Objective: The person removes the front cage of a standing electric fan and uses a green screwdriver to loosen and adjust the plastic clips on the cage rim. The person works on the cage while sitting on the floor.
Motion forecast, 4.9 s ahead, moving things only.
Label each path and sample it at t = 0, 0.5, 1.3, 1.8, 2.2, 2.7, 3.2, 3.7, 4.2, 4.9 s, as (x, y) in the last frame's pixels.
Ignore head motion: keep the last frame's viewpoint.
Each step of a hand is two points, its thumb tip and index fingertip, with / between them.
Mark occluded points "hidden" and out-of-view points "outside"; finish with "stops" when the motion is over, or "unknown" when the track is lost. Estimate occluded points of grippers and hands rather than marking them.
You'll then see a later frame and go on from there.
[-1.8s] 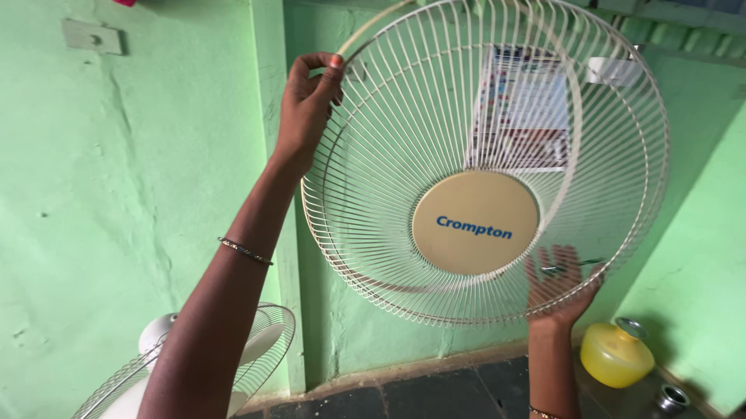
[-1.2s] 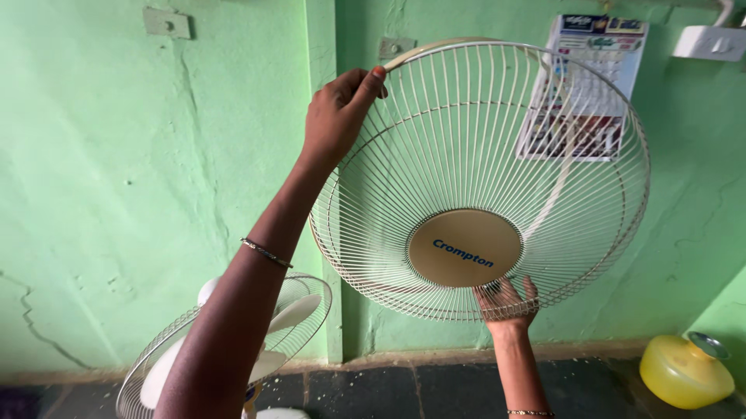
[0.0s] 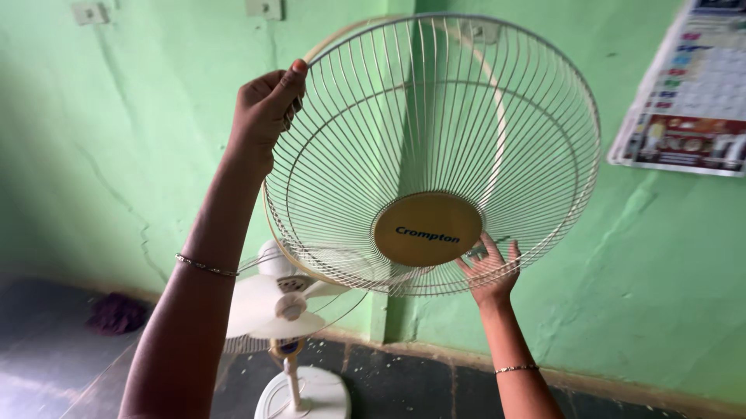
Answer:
white wire front fan cage: (431, 163) (337, 205) (335, 286) (364, 334) (378, 385) (396, 377) (401, 386) (407, 395) (430, 383) (474, 401)
beige plastic rim ring: (385, 154) (304, 205) (334, 282) (362, 334) (375, 384) (393, 384) (398, 391) (404, 392) (418, 379) (466, 395)
green screwdriver: (490, 248) (417, 276) (455, 268) (481, 294) (495, 353) (513, 338) (512, 330) (517, 315) (547, 312) (559, 272)
left hand: (300, 64)/(293, 102) (179, 154)/(185, 182) (190, 285)/(211, 285) (220, 320)/(236, 307) (230, 375)/(243, 353) (241, 365)/(254, 338) (266, 315)/(290, 311) (346, 248)/(355, 269) (410, 247)/(411, 254) (467, 249)/(458, 267)
right hand: (516, 242)/(479, 232) (444, 256)/(406, 256) (456, 258)/(446, 263) (479, 286)/(473, 291) (490, 328)/(485, 335) (505, 313)/(496, 317) (505, 310)/(496, 317) (514, 305)/(504, 313) (549, 305)/(535, 312) (551, 276)/(546, 288)

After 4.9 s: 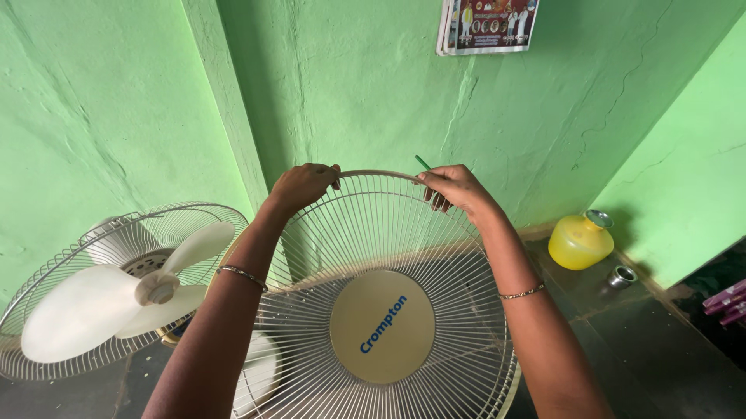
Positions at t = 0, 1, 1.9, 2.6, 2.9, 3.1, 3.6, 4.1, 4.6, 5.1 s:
white wire front fan cage: (375, 314) (370, 329) (380, 323) (400, 311) (403, 306) (388, 294) (359, 261) (352, 184) (364, 191) (412, 213)
beige plastic rim ring: (367, 312) (362, 329) (374, 327) (400, 315) (401, 310) (386, 297) (356, 264) (337, 232) (350, 222) (305, 236)
green screwdriver: (428, 170) (413, 184) (443, 195) (476, 207) (476, 203) (479, 191) (475, 176) (477, 204) (506, 218) (447, 327)
left hand: (337, 167)/(333, 190) (311, 187)/(314, 209) (255, 229)/(268, 242) (257, 253)/(283, 264) (251, 258)/(269, 274) (238, 239)/(254, 255) (205, 222)/(224, 240) (150, 209)/(174, 223) (188, 226)/(210, 238) (269, 231)/(286, 242)
right hand: (421, 175)/(420, 188) (410, 188)/(406, 200) (440, 195)/(436, 204) (472, 205)/(469, 212) (476, 202)/(469, 208) (477, 187)/(470, 193) (475, 173)/(462, 178) (493, 201)/(470, 206) (490, 227)/(490, 208) (465, 301)/(441, 309)

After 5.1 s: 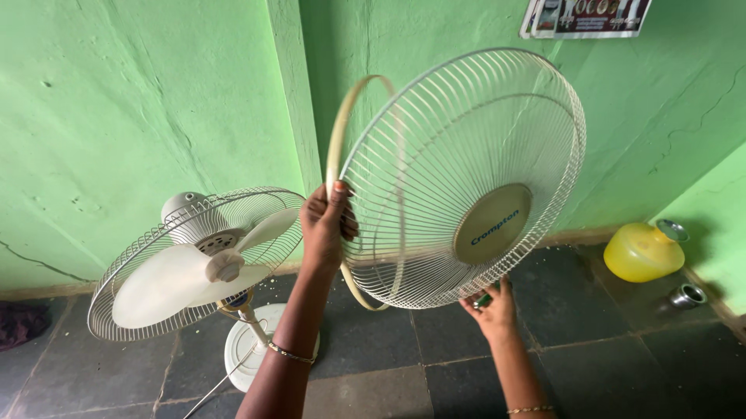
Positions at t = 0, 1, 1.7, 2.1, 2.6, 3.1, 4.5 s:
white wire front fan cage: (464, 184) (495, 187) (461, 217) (416, 266) (395, 320) (386, 349) (383, 358)
beige plastic rim ring: (367, 192) (428, 211) (436, 240) (407, 281) (394, 326) (386, 354) (382, 362)
green screwdriver: (484, 300) (448, 309) (541, 297) (500, 322) (467, 354) (457, 365) (445, 393)
left hand: (336, 184)/(348, 196) (372, 217)/(385, 226) (320, 271)/(336, 275) (309, 307)/(325, 306) (321, 354)/(324, 347) (324, 379)/(327, 377) (350, 403)/(335, 388)
right hand: (505, 277)/(479, 283) (481, 296)/(448, 296) (573, 284)/(542, 281) (517, 305)/(503, 303) (473, 342)/(466, 341) (454, 358)/(451, 358) (431, 398)/(438, 388)

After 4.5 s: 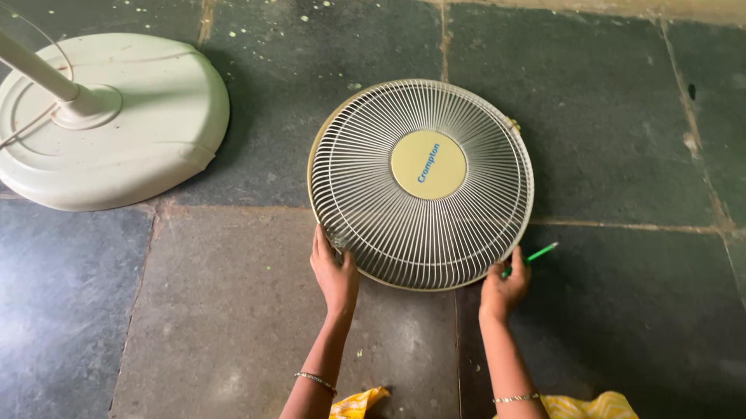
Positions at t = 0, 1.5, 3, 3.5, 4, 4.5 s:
white wire front fan cage: (422, 183) (430, 175) (434, 179) (434, 179) (435, 173) (439, 172)
beige plastic rim ring: (420, 189) (427, 179) (433, 183) (433, 182) (433, 178) (436, 176)
green screwdriver: (530, 258) (447, 233) (418, 275) (417, 270) (430, 267) (430, 264)
left hand: (345, 253)/(317, 224) (360, 251)/(332, 234) (389, 262)/(380, 248) (382, 263)/(378, 245) (370, 240)/(372, 239) (367, 241)/(368, 239)
right hand: (501, 261)/(518, 247) (436, 246)/(441, 229) (410, 285)/(411, 279) (410, 277)/(414, 271) (425, 272)/(425, 267) (423, 268)/(425, 262)

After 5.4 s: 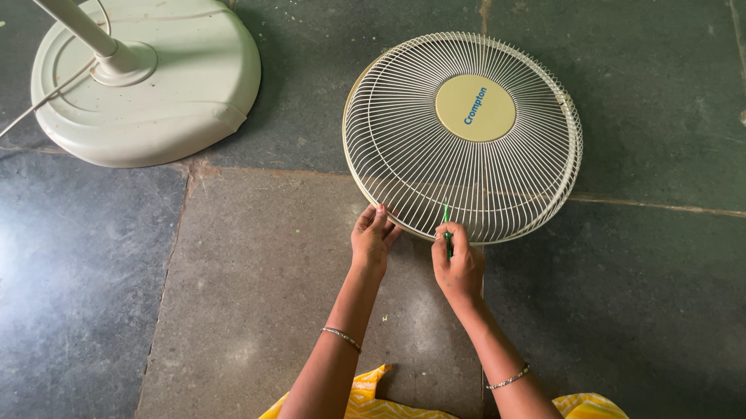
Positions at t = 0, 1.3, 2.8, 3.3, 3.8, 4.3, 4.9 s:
white wire front fan cage: (464, 136) (457, 140) (468, 159) (481, 154) (479, 115) (523, 182) (524, 180)
beige plastic rim ring: (460, 141) (454, 145) (465, 164) (479, 157) (480, 111) (533, 125) (528, 140)
green screwdriver: (446, 230) (430, 238) (550, 244) (585, 232) (674, 176) outside outside
left hand: (380, 208)/(382, 205) (372, 203)/(372, 197) (383, 227)/(384, 215) (365, 219)/(345, 202) (386, 156)/(361, 111) outside outside
right hand: (440, 234)/(442, 229) (424, 250)/(417, 246) (580, 217)/(563, 216) (620, 201)/(602, 196) (678, 161)/(664, 148) outside outside

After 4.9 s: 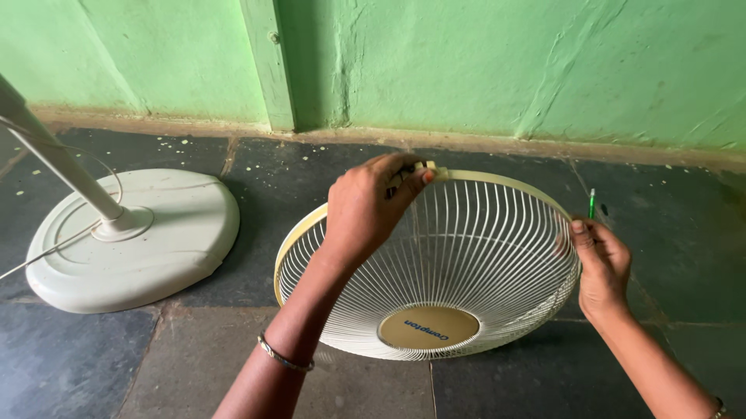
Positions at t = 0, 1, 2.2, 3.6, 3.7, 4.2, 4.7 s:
white wire front fan cage: (429, 268) (444, 271) (444, 277) (452, 285) stops
beige plastic rim ring: (427, 242) (442, 248) (445, 255) (454, 264) stops
green screwdriver: (591, 212) (528, 186) (516, 205) (499, 221) (499, 221) (509, 225) (531, 230)
left hand: (432, 173)/(419, 158) (452, 193)/(452, 168) (456, 203)/(457, 175) (458, 222)/(470, 196) (459, 225)/(474, 197) (468, 230)/(473, 205) (466, 224)/(465, 204)
right hand: (578, 224)/(570, 217) (543, 201)/(539, 173) (537, 204)/(509, 195) (523, 242)/(505, 214) (523, 240)/(505, 212) (525, 243)/(511, 222) (523, 247)/(530, 220)

